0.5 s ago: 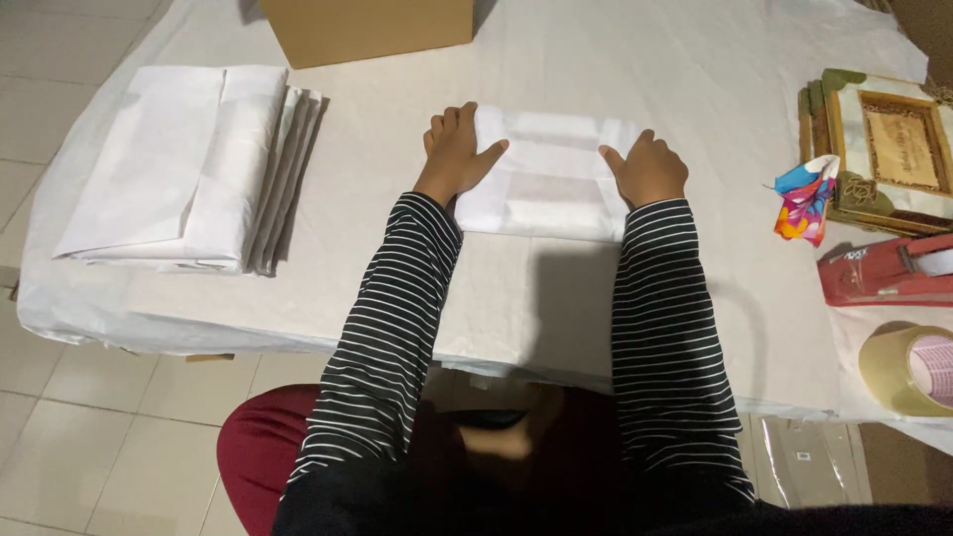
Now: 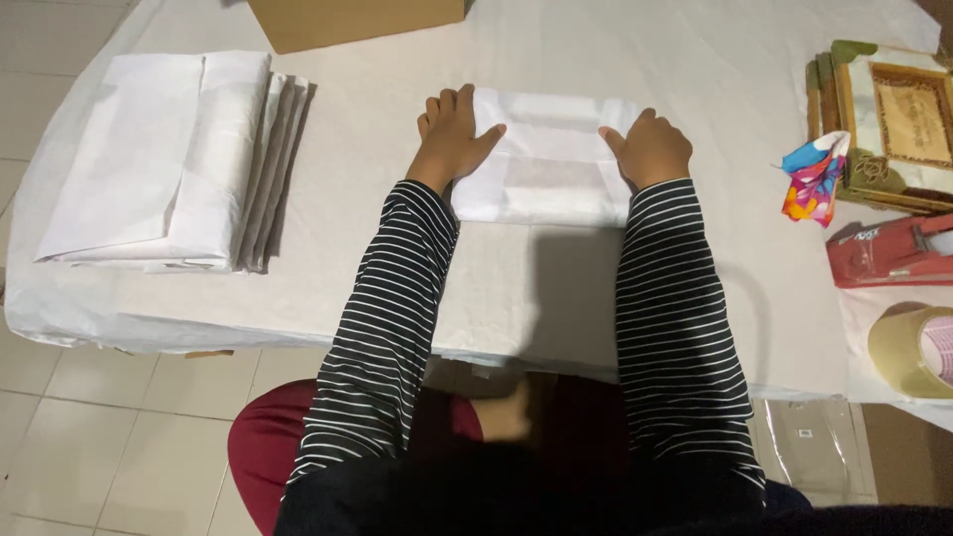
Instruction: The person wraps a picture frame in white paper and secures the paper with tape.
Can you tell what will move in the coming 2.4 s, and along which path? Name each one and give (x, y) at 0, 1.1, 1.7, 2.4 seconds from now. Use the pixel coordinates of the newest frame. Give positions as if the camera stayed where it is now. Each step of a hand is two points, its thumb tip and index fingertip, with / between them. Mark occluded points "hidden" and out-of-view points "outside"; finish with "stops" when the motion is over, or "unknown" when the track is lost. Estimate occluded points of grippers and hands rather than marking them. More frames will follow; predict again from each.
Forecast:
left hand: (501, 126)/(472, 90) (502, 125)/(472, 88) (501, 124)/(474, 87) (483, 114)/(460, 76)
right hand: (603, 127)/(644, 134) (606, 125)/(646, 132) (603, 124)/(642, 133) (595, 116)/(630, 119)

